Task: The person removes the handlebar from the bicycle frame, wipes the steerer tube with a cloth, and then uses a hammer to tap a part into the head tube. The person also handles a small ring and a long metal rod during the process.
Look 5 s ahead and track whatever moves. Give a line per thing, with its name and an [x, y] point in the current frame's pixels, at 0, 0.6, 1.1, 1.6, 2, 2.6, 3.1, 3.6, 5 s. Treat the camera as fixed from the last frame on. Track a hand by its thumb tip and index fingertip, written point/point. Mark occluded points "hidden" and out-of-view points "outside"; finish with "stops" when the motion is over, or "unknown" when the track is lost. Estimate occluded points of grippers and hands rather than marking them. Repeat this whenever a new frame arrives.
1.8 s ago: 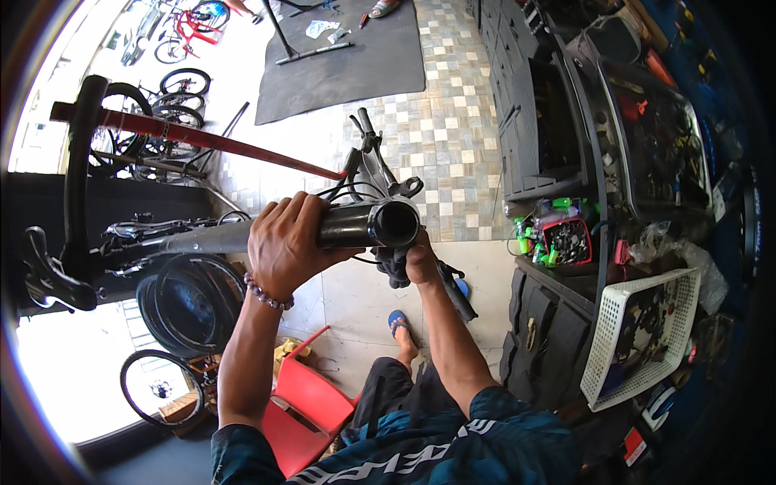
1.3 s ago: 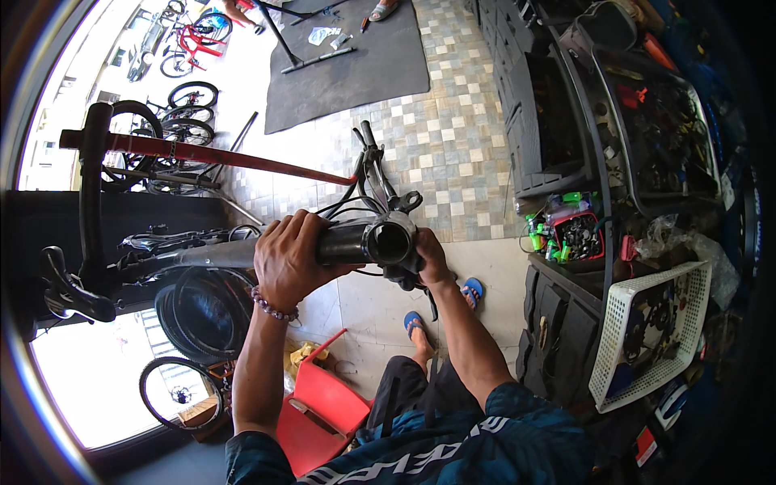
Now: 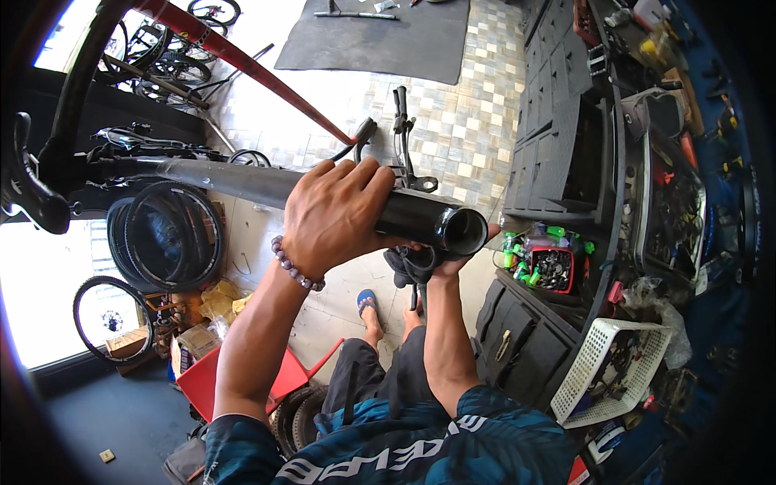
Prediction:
dark cloth: [412, 263] [397, 280] [380, 270] [431, 266] [425, 269] [420, 271] [428, 262] [434, 353] [547, 448]
left hand: [399, 235]/[380, 192] [384, 241]/[371, 189] [381, 231]/[373, 188] [375, 229]/[367, 188] [381, 236]/[367, 194] [381, 242]/[370, 194] [394, 233]/[372, 191] [411, 275]/[431, 240] [626, 332]/[659, 294]
right hand: [497, 230]/[444, 212] [429, 268]/[397, 222] [415, 261]/[391, 245] [480, 228]/[438, 212] [471, 242]/[410, 229] [460, 247]/[400, 221] [470, 240]/[432, 233] [448, 356]/[439, 359] [598, 417]/[609, 418]

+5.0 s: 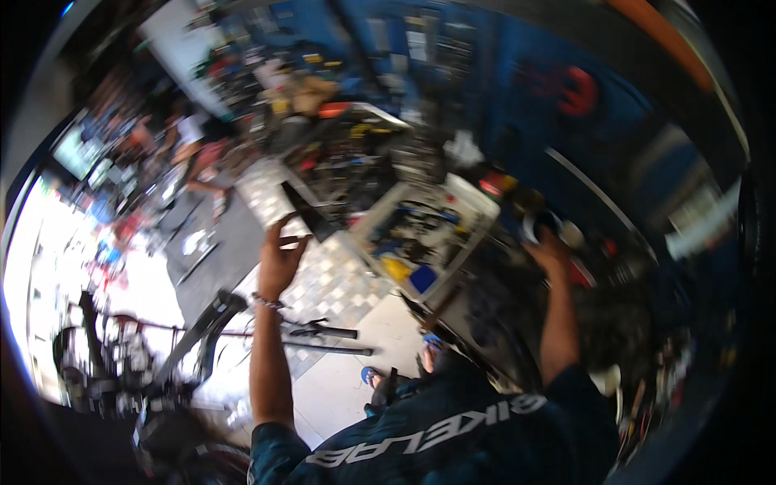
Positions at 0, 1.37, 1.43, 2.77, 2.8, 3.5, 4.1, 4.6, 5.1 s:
left hand: [308, 239]/[293, 212] [237, 320]/[209, 307] [237, 320]/[209, 307] [246, 311]/[225, 300] stops
right hand: [525, 244]/[543, 227] [540, 239]/[553, 226] [540, 238]/[554, 224] [250, 281]/[240, 278] [251, 280]/[241, 277] [254, 282]/[245, 277] [241, 288]/[241, 285] [243, 298]/[242, 286] [252, 270]/[243, 277]

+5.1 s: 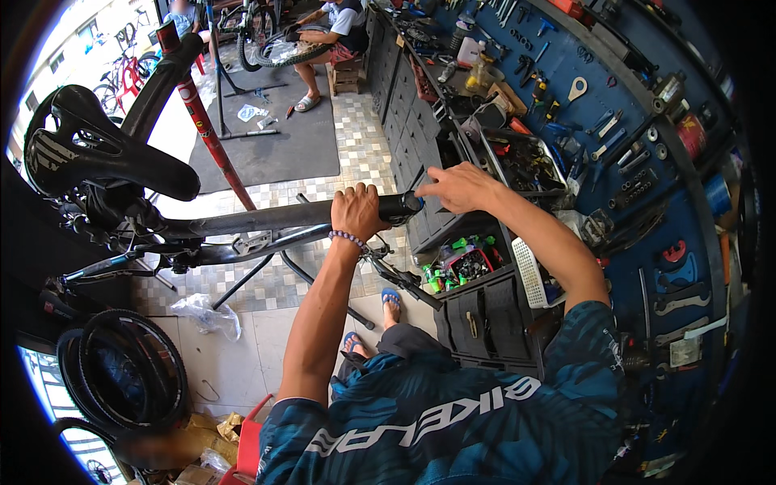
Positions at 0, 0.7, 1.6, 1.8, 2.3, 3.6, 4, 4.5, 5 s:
left hand: [386, 227]/[368, 199] [386, 227]/[369, 198] [386, 226]/[369, 199] [387, 226]/[368, 199] [369, 226]/[355, 202] [355, 225]/[336, 201] [368, 229]/[354, 205] [371, 231]/[354, 206] [367, 238]/[354, 207]
right hand: [446, 198]/[421, 195] [443, 209]/[423, 198] [434, 218]/[414, 204] [438, 217]/[418, 201] [459, 256]/[448, 229] [580, 328]/[587, 331] [598, 318]/[608, 305] [411, 268]/[414, 243] [367, 248]/[363, 237]

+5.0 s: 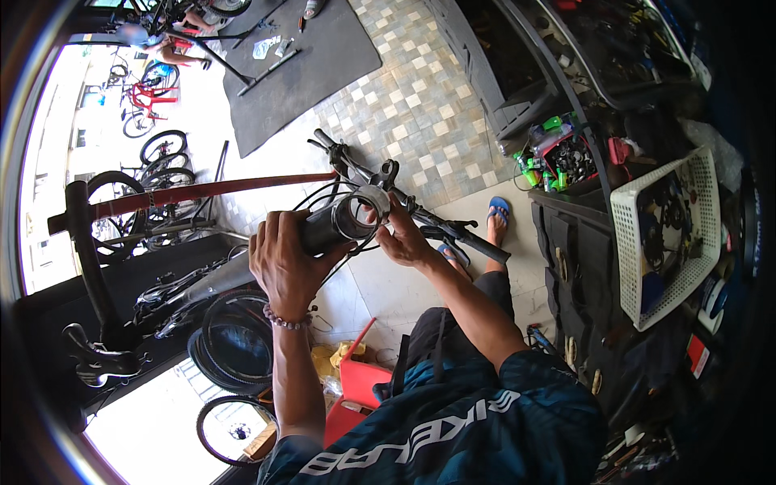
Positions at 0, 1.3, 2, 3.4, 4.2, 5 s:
right hand: [376, 225]/[366, 212] [379, 232]/[369, 226] [387, 228]/[369, 203] [455, 172]/[385, 197] [444, 204]/[368, 210] [443, 197]/[374, 215]

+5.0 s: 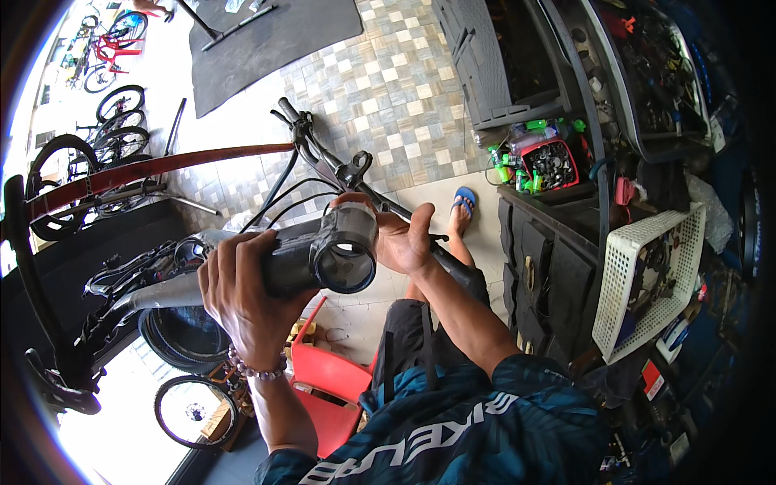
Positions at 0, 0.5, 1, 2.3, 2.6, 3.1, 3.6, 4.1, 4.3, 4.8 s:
left hand: [321, 274]/[269, 237] [318, 272]/[269, 237] [320, 266]/[272, 235] [318, 270]/[272, 238] [323, 267]/[272, 235] [324, 254]/[274, 225] [320, 238]/[270, 218] [310, 217]/[257, 195] [304, 208]/[253, 175] [485, 351]/[485, 318]
right hand: [432, 209]/[348, 224] [433, 198]/[334, 207] [428, 159]/[334, 186] [386, 249]/[343, 217] [420, 170]/[342, 194] [434, 179]/[364, 207] [444, 198]/[362, 196] [554, 340]/[511, 282] [575, 405]/[587, 366] [638, 320]/[652, 291]

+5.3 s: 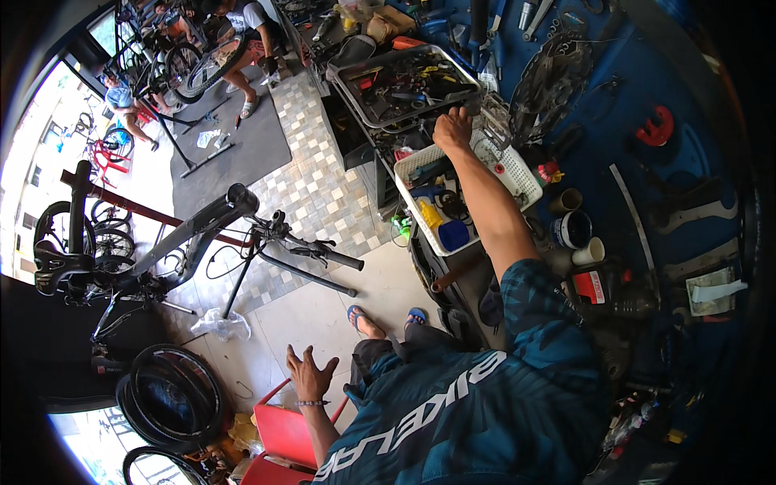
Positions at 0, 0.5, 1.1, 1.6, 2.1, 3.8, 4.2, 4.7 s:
metal headset bearing ring: hidden hidden hidden hidden hidden hidden [455, 196] [430, 206]
small black ring: hidden hidden hidden [466, 168] [491, 171] hidden [482, 151] [482, 151]
left hand: [338, 362]/[310, 349] [376, 349]/[360, 330] [379, 340]/[365, 342] [376, 356]/[366, 333] [383, 335]/[381, 319] [402, 276]/[405, 267] [399, 269]/[399, 263] [405, 219]/[411, 213]
right hand: [441, 129]/[444, 127] [394, 191]/[413, 182] [490, 185]/[493, 183] [462, 177]/[465, 169] [493, 163]/[488, 168] [451, 197]/[457, 188] [456, 200]/[463, 191] [444, 210]/[440, 188]

